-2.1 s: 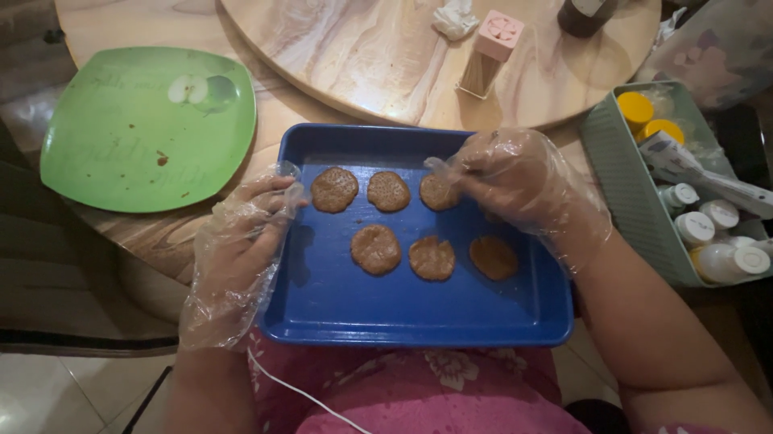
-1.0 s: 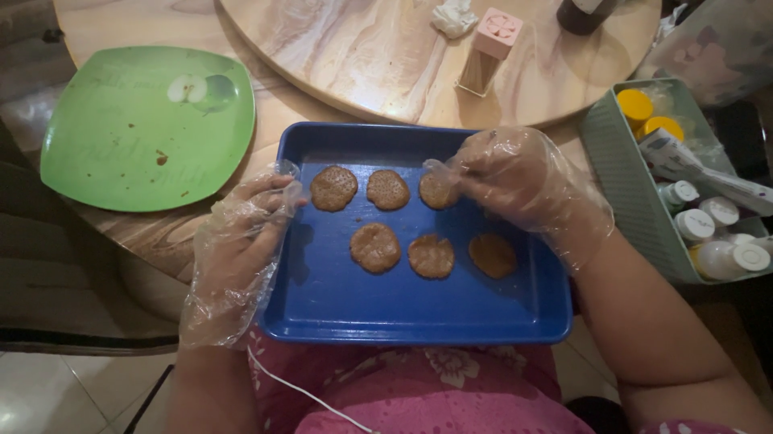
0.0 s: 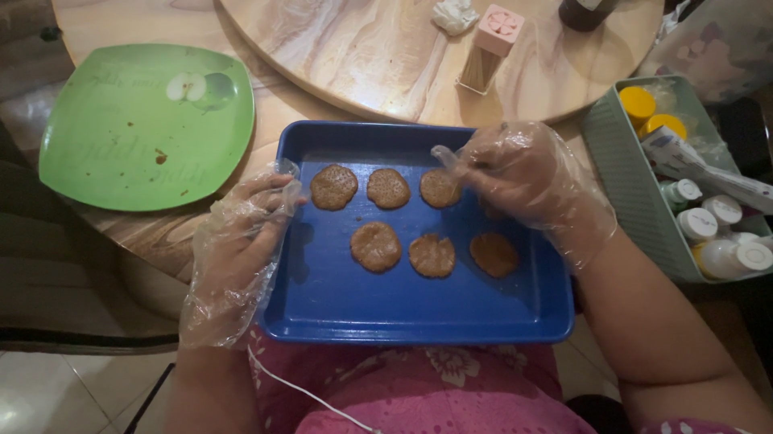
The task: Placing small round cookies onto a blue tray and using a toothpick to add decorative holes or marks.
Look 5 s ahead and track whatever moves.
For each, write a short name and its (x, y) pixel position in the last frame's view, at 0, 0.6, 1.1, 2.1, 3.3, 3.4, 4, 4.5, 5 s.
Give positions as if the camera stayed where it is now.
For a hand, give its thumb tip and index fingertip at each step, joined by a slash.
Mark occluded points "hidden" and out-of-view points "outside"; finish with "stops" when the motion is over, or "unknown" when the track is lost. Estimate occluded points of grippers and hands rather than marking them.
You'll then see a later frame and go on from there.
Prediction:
right hand: (444, 169)/(454, 179) (450, 167)/(455, 173) (448, 156)/(457, 165) (451, 146)/(459, 157) (436, 155)/(456, 160) (438, 148)/(455, 156) (441, 147)/(457, 156) (440, 150)/(453, 156) (449, 147)/(460, 155)

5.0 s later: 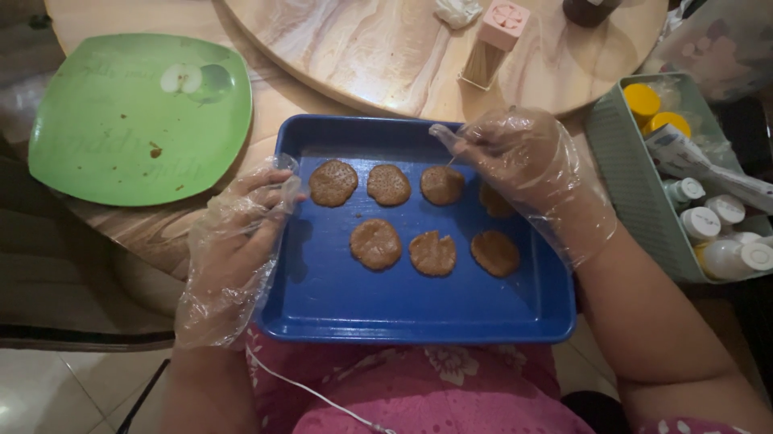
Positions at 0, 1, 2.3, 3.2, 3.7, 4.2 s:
wooden toothpick: (451, 163) (456, 165) hidden (459, 175) stops
right hand: (453, 143)/(464, 151) (458, 143)/(469, 159) (439, 153)/(478, 179) (454, 155)/(471, 178) stops

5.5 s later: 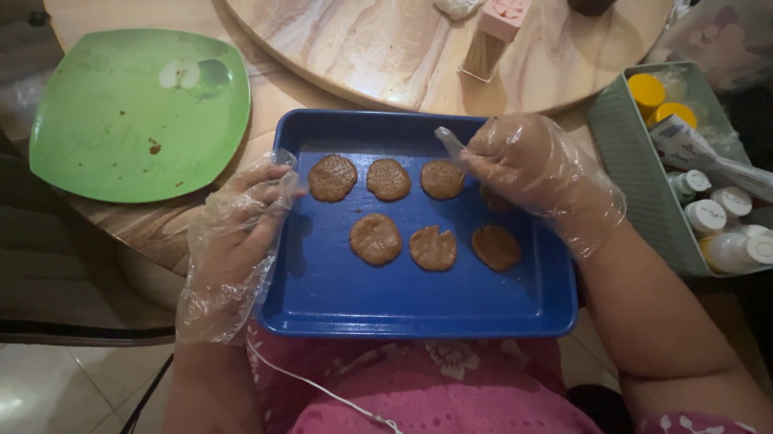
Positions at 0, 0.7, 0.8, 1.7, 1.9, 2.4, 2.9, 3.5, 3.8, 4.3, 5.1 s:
wooden toothpick: (463, 176) (464, 176) (464, 179) hidden hidden (467, 172) (465, 171) (462, 164) stops
right hand: (463, 150)/(474, 177) (457, 153)/(473, 173) (458, 151)/(473, 174) (453, 163)/(470, 180) (456, 165)/(470, 178) (464, 148)/(475, 170) (468, 137)/(475, 158) (465, 129)/(476, 156) (463, 135)/(475, 160) (463, 132)/(474, 163) (462, 127)/(478, 159)

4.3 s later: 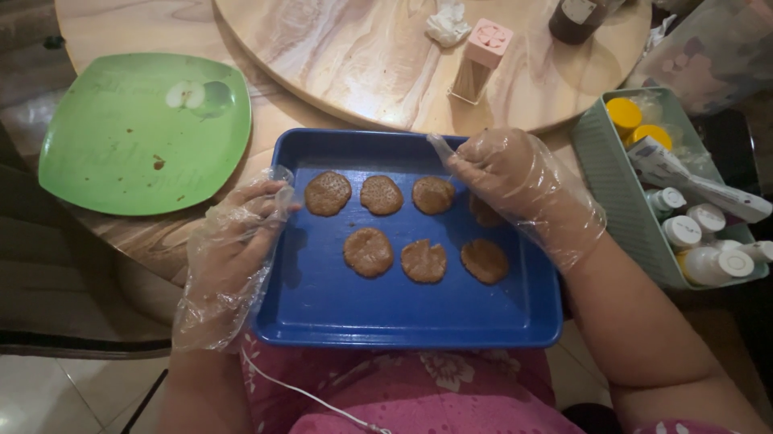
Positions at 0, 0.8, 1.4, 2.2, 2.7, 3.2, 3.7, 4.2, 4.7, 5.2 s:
left hand: (286, 211)/(294, 207) (279, 205)/(291, 199) (280, 210)/(294, 197) (284, 207)/(295, 200) (283, 203)/(292, 191) (286, 214)/(299, 207) (285, 207)/(292, 194) (282, 215)/(290, 202) stops
right hand: (453, 150)/(464, 178) (451, 145)/(466, 175) (451, 155)/(455, 168) (457, 155)/(466, 169) (450, 147)/(465, 172) (451, 152)/(464, 170) (457, 148)/(466, 167) (460, 154)/(466, 169) (456, 164)/(462, 184) (447, 175)/(460, 194)

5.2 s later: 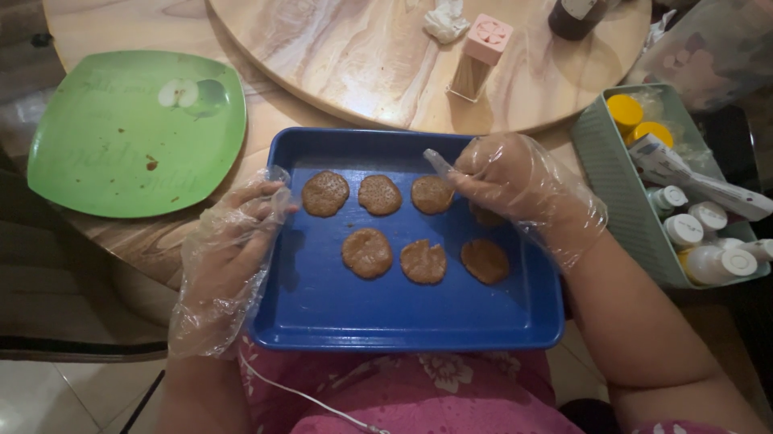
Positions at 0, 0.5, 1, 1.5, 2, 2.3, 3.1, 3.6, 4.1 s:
wooden toothpick: (452, 194) hidden hidden hidden hidden hidden (483, 159) (482, 176) (481, 191)
right hand: (446, 174)/(459, 192) (442, 182)/(456, 193) (438, 186)/(454, 198) (435, 191)/(459, 200) (434, 195)/(454, 200) (436, 185)/(460, 201) (487, 147)/(514, 175) (473, 171)/(490, 195) (482, 173)/(499, 189)

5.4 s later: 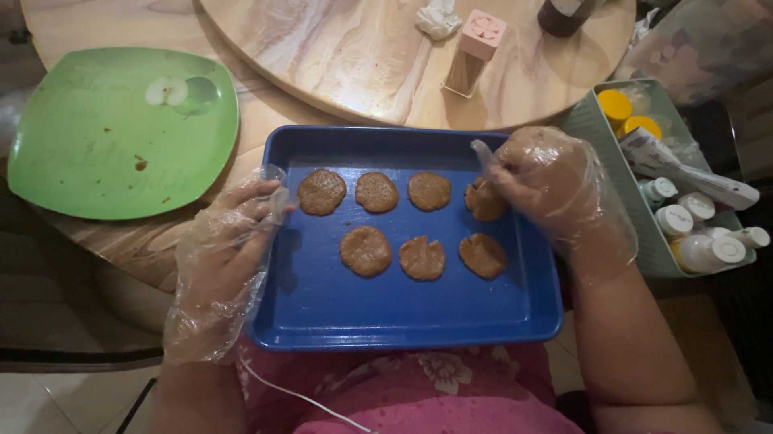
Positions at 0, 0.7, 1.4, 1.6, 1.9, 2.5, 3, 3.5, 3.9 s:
right hand: (487, 170)/(500, 173) (478, 177)/(491, 180) (488, 171)/(491, 174) (478, 176)/(497, 183) (471, 170)/(499, 188) (479, 163)/(504, 190) (478, 154)/(514, 180) (467, 159)/(501, 176) (476, 156)/(491, 179)

